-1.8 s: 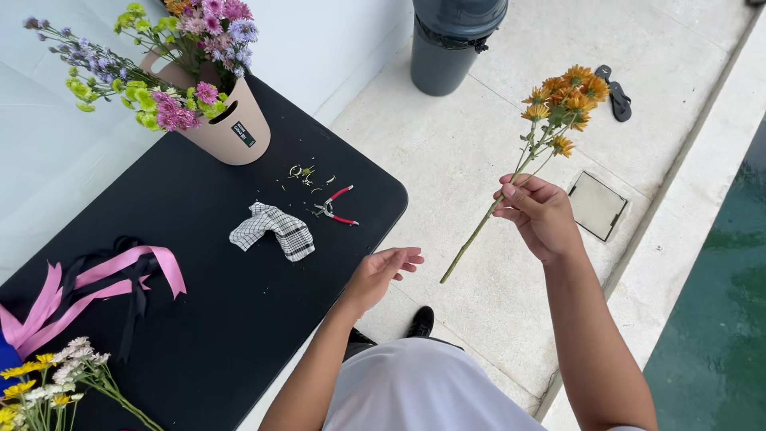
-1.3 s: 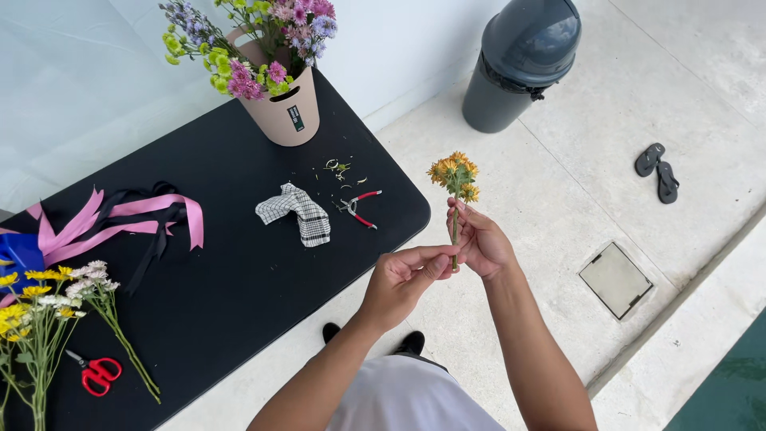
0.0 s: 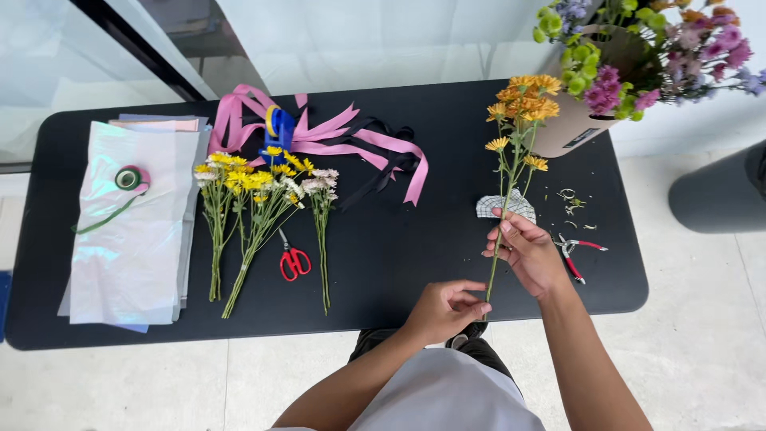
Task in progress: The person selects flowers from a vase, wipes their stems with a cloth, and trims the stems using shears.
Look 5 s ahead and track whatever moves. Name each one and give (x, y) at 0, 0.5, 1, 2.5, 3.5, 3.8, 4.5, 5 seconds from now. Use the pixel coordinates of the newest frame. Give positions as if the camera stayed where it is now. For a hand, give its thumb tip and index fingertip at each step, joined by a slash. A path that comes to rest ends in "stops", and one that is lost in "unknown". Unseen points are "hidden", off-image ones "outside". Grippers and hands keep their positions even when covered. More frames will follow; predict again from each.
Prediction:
orange chrysanthemum stem with compact blooms: (511, 180) (351, 219) (317, 225) (347, 227) (308, 218) (308, 212) (324, 214) (324, 214)
pale pink flower bunch: (321, 231) (321, 231) (321, 231) (321, 231) (318, 216) (316, 214) (334, 215) (334, 215)
left hand: (487, 310)/(487, 290) (362, 305)/(360, 297) (325, 297)/(323, 293) (333, 293)/(330, 300) (320, 292)/(318, 297) (323, 289)/(319, 292) unknown
right hand: (501, 226)/(492, 213) (356, 272)/(353, 255) (393, 304)/(390, 297) (483, 326)/(477, 322) (312, 255)/(316, 251) (311, 255)/(318, 255) (528, 332)/(527, 339) (593, 328)/(589, 332)

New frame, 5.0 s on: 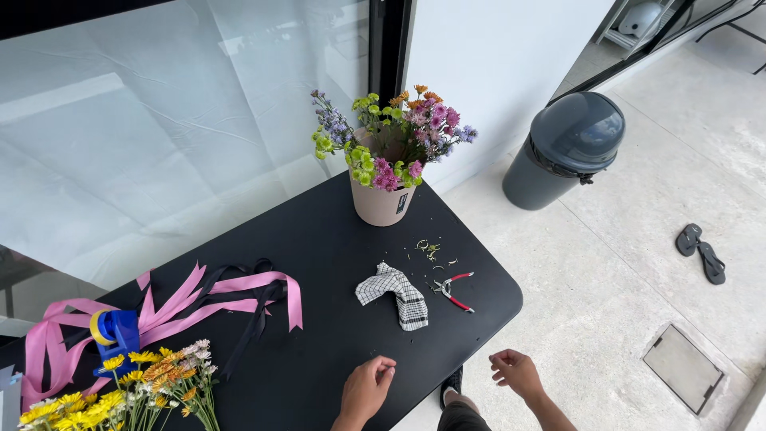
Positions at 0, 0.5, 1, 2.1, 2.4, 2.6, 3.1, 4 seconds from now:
orange chrysanthemum stem with leafy branches: (413, 110) (413, 110) (413, 110) (408, 129) (399, 139) (396, 144) (413, 115) outside
pink and lavender flower bunch: (438, 128) (438, 128) (423, 133) (372, 157) (377, 160) (377, 159) (378, 158) (396, 152)
left hand: (391, 370)/(394, 368) (477, 253)/(480, 247) (472, 198)/(468, 193) (412, 174)/(402, 156) (411, 176)/(402, 166) (410, 175)/(401, 165) (411, 175)/(401, 169) (441, 184)/(438, 170)
right hand: (490, 357)/(490, 362) (457, 191)/(455, 178) (429, 159)/(427, 134) (410, 154)/(405, 148) (393, 157)/(394, 150) (394, 157)/(397, 158) (409, 124)/(410, 125) outside

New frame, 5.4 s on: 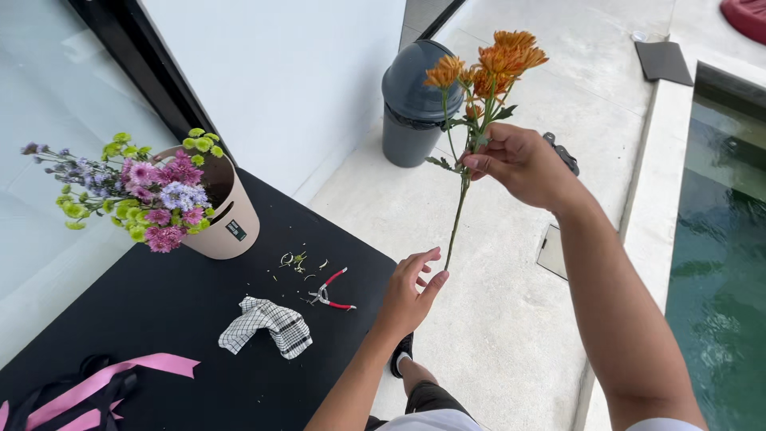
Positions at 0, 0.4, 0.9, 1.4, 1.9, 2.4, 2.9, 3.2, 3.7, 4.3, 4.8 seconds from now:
orange chrysanthemum stem with leafy branches: (468, 162) (459, 267) (464, 300) (483, 324) (487, 335) (489, 339) (485, 339) (480, 337) (464, 339) (419, 320) (416, 310)
left hand: (446, 273)/(438, 252) (478, 324)/(477, 314) (500, 314)/(496, 315) (519, 328)/(509, 326) (520, 336)/(509, 335) (523, 338)/(514, 338) (523, 338)/(513, 339) (523, 338)/(514, 339) (491, 372)/(489, 367) (323, 370)/(313, 364) (264, 325)/(265, 329)
right hand: (467, 163)/(468, 158) (459, 273)/(463, 271) (521, 339)/(522, 336) (583, 359)/(575, 362) (605, 363)/(601, 364) (611, 358)/(600, 349) (605, 361)/(600, 355) (601, 360)/(602, 353) (491, 372)/(487, 347) (411, 351)/(414, 349) (400, 338)/(406, 342)

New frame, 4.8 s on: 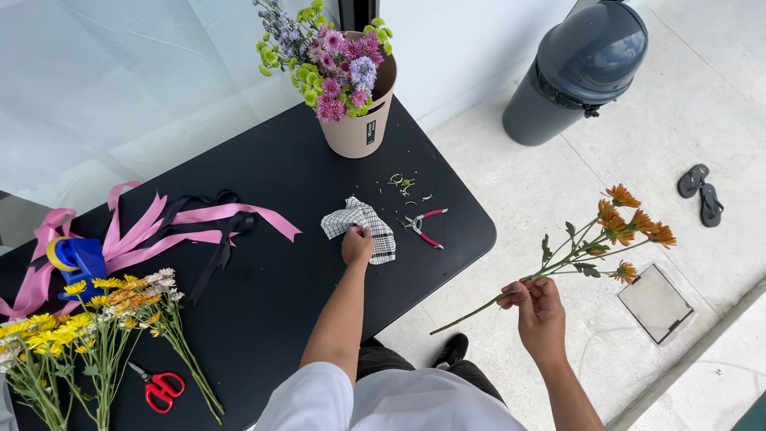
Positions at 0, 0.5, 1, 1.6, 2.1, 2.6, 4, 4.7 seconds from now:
orange chrysanthemum stem with leafy branches: (548, 268) (537, 172) (542, 107) (569, 101) (585, 107) (596, 113) (599, 122) (522, 132)
black-and-white checked cloth: (361, 227) (393, 254) (418, 244) (433, 229) (440, 230) (454, 261) (455, 259) (361, 247)
left hand: (367, 227)/(365, 232) (365, 245)/(376, 233) (406, 230)/(411, 236) (445, 218)/(438, 218) (455, 224)/(445, 220) (453, 225)/(457, 228) (455, 246)/(450, 245) (406, 249)/(397, 243)
right hand: (519, 286)/(523, 292) (513, 189)/(512, 191) (514, 135)/(516, 136) (505, 151)/(508, 144) (514, 160)/(519, 154) (532, 161)/(536, 156) (524, 177)/(527, 172) (486, 199)/(487, 192)

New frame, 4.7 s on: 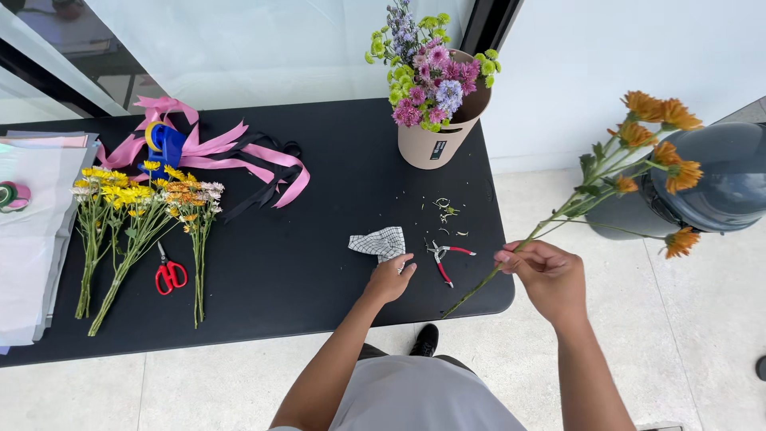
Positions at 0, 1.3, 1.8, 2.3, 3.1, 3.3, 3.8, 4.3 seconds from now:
orange chrysanthemum stem with leafy branches: (569, 210) (330, 180) (299, 184) (247, 255) (300, 275) (315, 267) (317, 270) (325, 265)
red-handled pruning shears: (445, 259) (445, 259) (445, 259) (443, 260) (443, 278) (445, 280) (445, 278) (441, 268)
left hand: (414, 266)/(411, 257) (380, 224)/(392, 219) (385, 237)/(391, 224) (377, 259)/(376, 258) (386, 264)/(382, 273) (395, 262)/(390, 271) (402, 263)/(398, 272) (403, 257)/(399, 265)
right hand: (502, 256)/(506, 250) (353, 184)/(343, 186) (460, 253)/(453, 246) (440, 279)/(449, 249) (441, 296)/(433, 279) (444, 297)/(433, 281) (443, 292)/(435, 281) (439, 283)/(434, 283)

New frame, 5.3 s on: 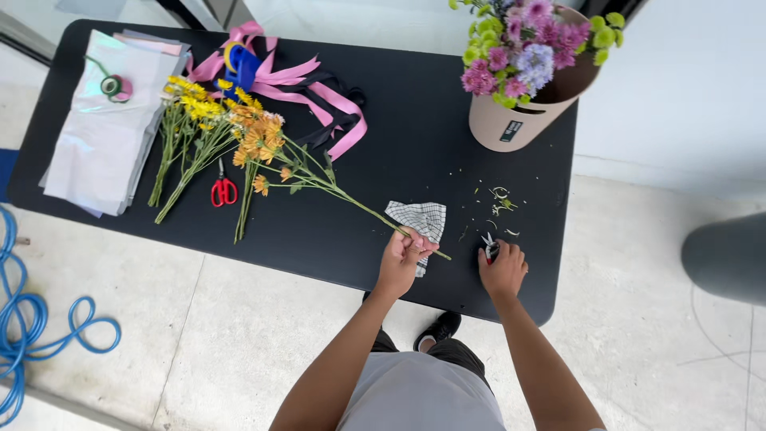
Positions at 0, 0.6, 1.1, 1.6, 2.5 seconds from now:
orange chrysanthemum stem with leafy branches: (332, 189) (222, 236) (167, 228) (193, 210) (246, 159)
left hand: (419, 238)/(415, 242) (313, 272)/(318, 264) (210, 303)/(224, 284) (179, 301)/(193, 294) (180, 239)/(193, 236)
right hand: (481, 252)/(498, 243) (474, 259)/(495, 241) (283, 267)/(282, 250) (200, 280)/(200, 272) (237, 203)/(237, 206)

